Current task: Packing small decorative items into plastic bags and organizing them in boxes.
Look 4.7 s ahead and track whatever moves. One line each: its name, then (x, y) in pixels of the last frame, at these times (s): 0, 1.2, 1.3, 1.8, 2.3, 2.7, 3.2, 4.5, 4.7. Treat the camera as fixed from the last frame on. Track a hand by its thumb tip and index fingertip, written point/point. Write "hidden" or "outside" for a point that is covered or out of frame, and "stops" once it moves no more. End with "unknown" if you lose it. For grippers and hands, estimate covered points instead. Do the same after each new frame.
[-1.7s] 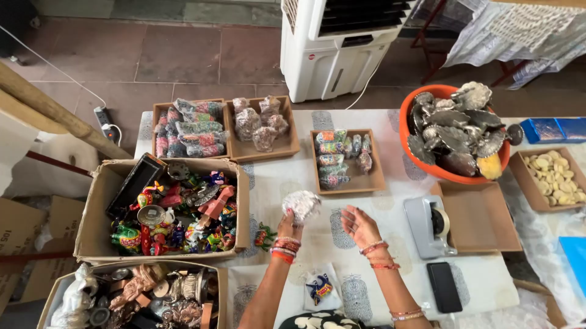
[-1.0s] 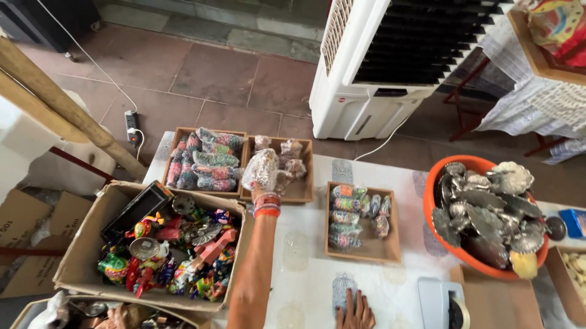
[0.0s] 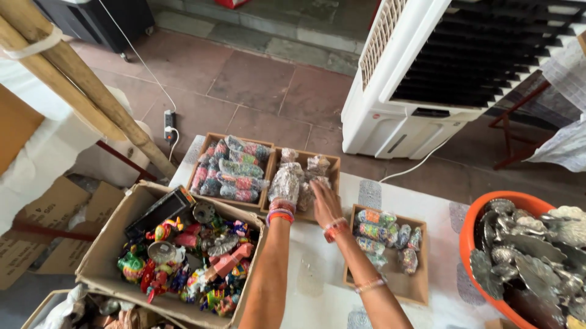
bubble-wrapped metallic figurine: (287, 184) (291, 175) (291, 176) (285, 188) (286, 196) (293, 197) stops
left hand: (297, 169)/(291, 157) (293, 192)/(278, 175) (290, 189)/(283, 174) (281, 195)/(277, 195) (297, 216)/(280, 200) (303, 216)/(281, 200) (324, 301)/(316, 280) outside outside
right hand: (315, 200)/(314, 180) (298, 179)/(299, 155) (306, 182)/(297, 172) (299, 185)/(290, 183) (305, 201)/(295, 187) outside/(319, 316) outside outside outside

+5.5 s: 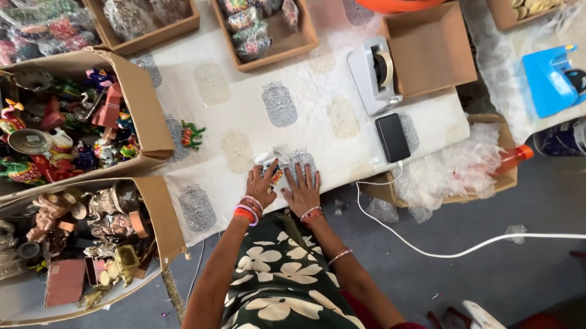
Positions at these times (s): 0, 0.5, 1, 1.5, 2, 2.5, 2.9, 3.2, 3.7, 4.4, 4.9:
blue painted elephant figurine: (273, 174) (268, 175) (268, 172) (268, 173) (267, 173) (267, 174) (265, 172) (265, 170) (261, 172) stops
white wiping cloth: (269, 159) (267, 158) (267, 155) (266, 156) (265, 155) (265, 156) (263, 155) (263, 152) (259, 153) stops
left hand: (272, 192)/(276, 158) (271, 195)/(271, 159) (273, 194)/(270, 158) (274, 194)/(269, 158) (274, 193)/(268, 157) (274, 193)/(267, 157) (273, 192)/(266, 157) (273, 190)/(266, 154) (269, 193)/(261, 156) stops
right hand: (283, 189)/(287, 168) (280, 188)/(283, 166) (280, 185)/(284, 166) (280, 185)/(284, 166) (279, 186)/(283, 166) (280, 187)/(283, 167) (379, 243)/(378, 238) (393, 251)/(381, 251) (362, 251)/(360, 250) (352, 256)/(359, 250) (357, 250)/(355, 250)

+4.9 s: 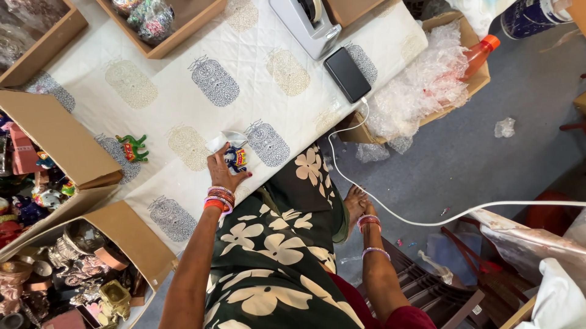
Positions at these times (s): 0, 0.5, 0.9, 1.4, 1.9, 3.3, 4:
blue painted elephant figurine: (236, 158) (237, 159) (238, 160) (238, 159) (237, 159) (214, 108) (202, 121)
white wiping cloth: (226, 141) (227, 142) (228, 142) (228, 142) (226, 142) (183, 163) (217, 136)
left hand: (252, 176)/(226, 143) (253, 176)/(227, 143) (254, 177)/(228, 144) (254, 177)/(228, 145) (253, 176)/(226, 143) (184, 174)/(180, 174) (218, 139)/(185, 126)
right hand: (362, 198)/(360, 198) (364, 201)/(360, 201) (367, 194)/(361, 193) (370, 194)/(365, 192) (360, 196)/(364, 196) (217, 112)/(221, 107) (228, 121)/(222, 130)

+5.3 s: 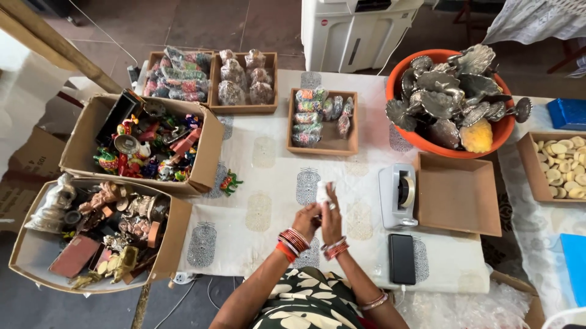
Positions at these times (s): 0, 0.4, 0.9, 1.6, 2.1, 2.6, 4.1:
blue painted elephant figurine: (318, 216) hidden hidden (330, 200) (325, 196) (322, 204) (324, 224)
white wiping cloth: (324, 193) (325, 191) (322, 192) (333, 183) (332, 181) (325, 187) (339, 200)
left hand: (318, 206)/(323, 203) (318, 196)/(322, 190) (315, 195)/(319, 190) (328, 206)/(331, 204) (322, 202)/(325, 200) (320, 202)/(326, 203) (325, 230)/(334, 211)
right hand: (325, 201)/(329, 183) (325, 207)/(328, 194) (319, 208)/(326, 189) (336, 186)/(338, 172) (335, 189)/(329, 192) (329, 195)/(331, 180) (362, 192)/(345, 189)

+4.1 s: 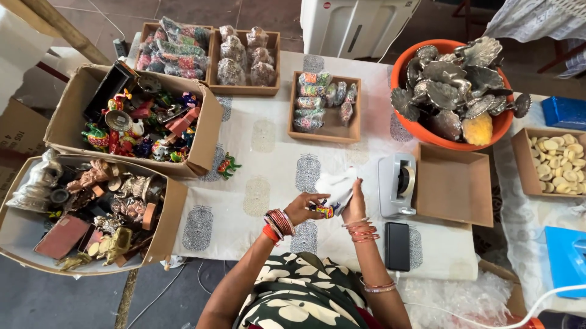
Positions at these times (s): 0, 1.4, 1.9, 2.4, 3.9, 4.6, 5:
blue painted elephant figurine: (322, 210) (311, 181) hidden hidden (316, 200) (300, 196) (306, 199)
white wiping cloth: (337, 187) (323, 193) (324, 187) (330, 185) (322, 185) (321, 188) (317, 190)
left hand: (324, 216)/(334, 198) (308, 188)/(313, 178) (313, 188)/(317, 174) (315, 188)/(324, 182) (334, 210)/(323, 197) (308, 189)/(305, 194) (315, 193)/(313, 197)
right hand: (361, 180)/(344, 177) (318, 208)/(322, 187) (319, 206)/(328, 183) (319, 206)/(325, 182) (337, 188)/(325, 180) (343, 184)/(341, 185) (327, 186)/(327, 178)

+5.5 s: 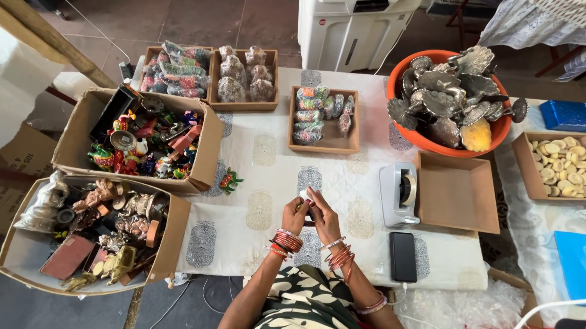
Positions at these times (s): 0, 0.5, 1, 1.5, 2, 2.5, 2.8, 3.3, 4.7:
blue painted elephant figurine: (303, 210) (302, 210) (300, 209) (300, 208) (300, 208) hidden hidden hidden (299, 195)
white wiping cloth: (308, 195) (306, 197) (306, 196) (300, 195) (316, 214) (311, 199) (299, 198) (298, 201) (313, 208)
left hand: (307, 204)/(308, 208) (307, 201)/(307, 202) (306, 200)/(304, 203) (303, 201)/(301, 205) (296, 205)/(307, 197) (299, 201)/(309, 200) (290, 201)/(301, 199) (284, 199)/(303, 202) (307, 200)/(298, 194)
right hand: (311, 205)/(310, 189) (311, 205)/(313, 198) (314, 204)/(316, 195) (307, 208)/(305, 189) (323, 207)/(320, 204) (307, 207)/(306, 196) (301, 219)/(300, 200) (302, 222)/(306, 203) (313, 218)/(302, 217)

